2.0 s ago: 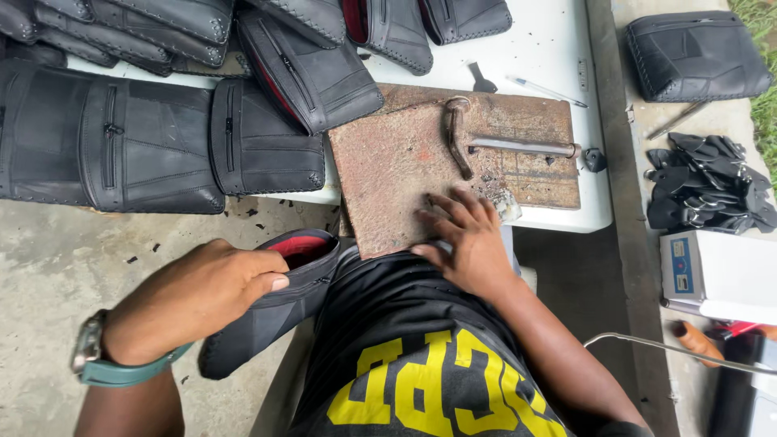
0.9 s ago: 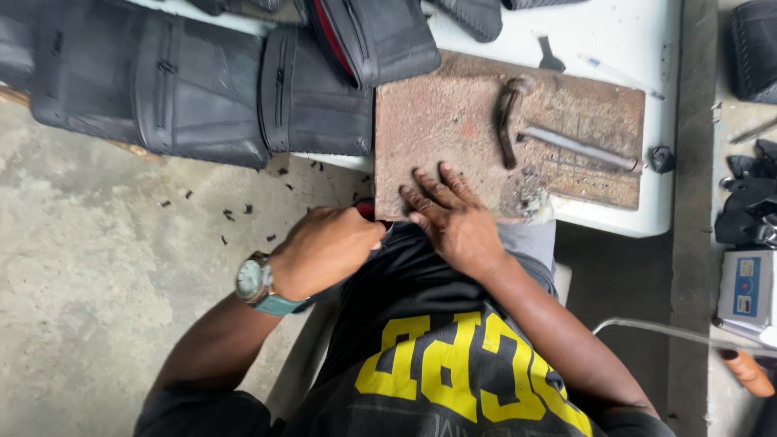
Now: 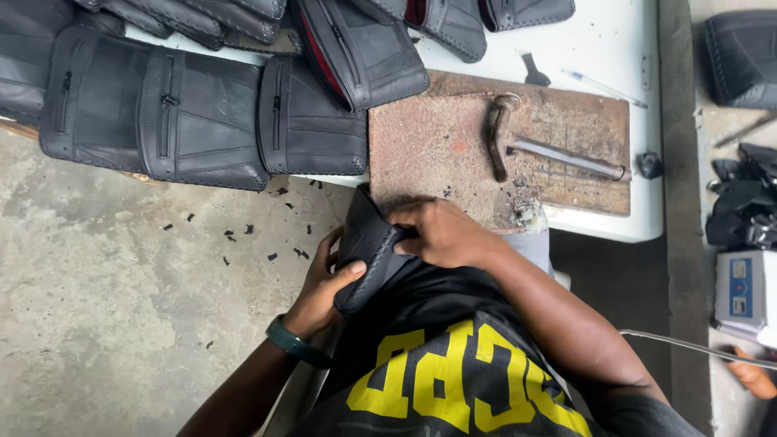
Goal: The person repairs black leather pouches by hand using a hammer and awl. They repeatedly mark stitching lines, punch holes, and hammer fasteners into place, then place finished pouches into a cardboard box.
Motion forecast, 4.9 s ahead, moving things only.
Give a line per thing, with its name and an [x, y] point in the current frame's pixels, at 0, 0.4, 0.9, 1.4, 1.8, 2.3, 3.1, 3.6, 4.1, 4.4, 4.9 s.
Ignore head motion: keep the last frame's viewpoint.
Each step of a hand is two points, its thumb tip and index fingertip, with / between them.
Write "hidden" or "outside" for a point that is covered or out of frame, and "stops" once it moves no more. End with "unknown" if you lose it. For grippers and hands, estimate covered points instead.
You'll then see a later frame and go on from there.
black leather pouch with red lining: [370, 252] [380, 227] [387, 208] [384, 242] [381, 222] [382, 224] [382, 230] [382, 228] [395, 231] [398, 228] [394, 224]
metal claw hammer: [543, 149] [543, 149] [543, 149] [543, 149] [543, 149] [543, 149] [543, 149] [543, 149] [543, 149] [553, 131] [471, 134]
left hand: [356, 264]/[344, 229] [379, 243]/[348, 192] [407, 260]/[401, 228] [423, 208]/[391, 199] [459, 85]/[464, 80] [464, 75]/[476, 62] [404, 181]/[394, 178] [400, 178]/[394, 176] [407, 193]/[399, 190] stops
right hand: [394, 253]/[385, 228] [403, 215]/[406, 210] [407, 205]/[419, 193] [410, 250]/[401, 218] [410, 252]/[395, 217] [406, 264]/[397, 217] [400, 267]/[399, 212] [402, 268]/[400, 214] [522, 166]/[525, 159] [554, 141]/[561, 124] [495, 163]/[505, 139]

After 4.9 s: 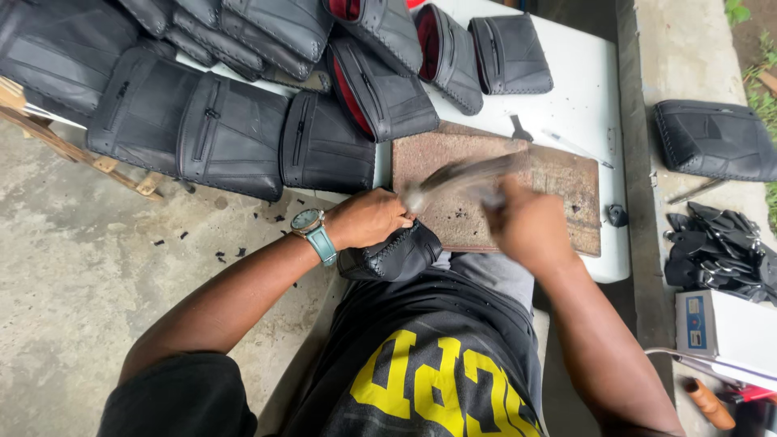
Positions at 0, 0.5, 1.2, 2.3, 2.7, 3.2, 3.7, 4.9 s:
metal claw hammer: [467, 174] [453, 202] [515, 191] [523, 198] [523, 198] [517, 183] [520, 167] [556, 198]
small metal hole punch: [407, 214] [408, 211] [411, 207] [407, 213] [408, 214] [418, 226] [422, 227] [395, 241]
left hand: [407, 224]/[403, 219] [404, 227]/[406, 222] [411, 228]/[411, 220] [414, 227]/[408, 227] [416, 234]/[412, 228] [421, 243]/[415, 241] [422, 244]/[415, 240] [405, 252]/[404, 248]
right hand: [487, 200]/[496, 180] [506, 217]/[499, 195] [535, 215]/[524, 179] [434, 289]/[422, 249] [438, 292]/[428, 255] [526, 198]/[531, 185] [569, 214]/[577, 176] [476, 249]/[487, 204]

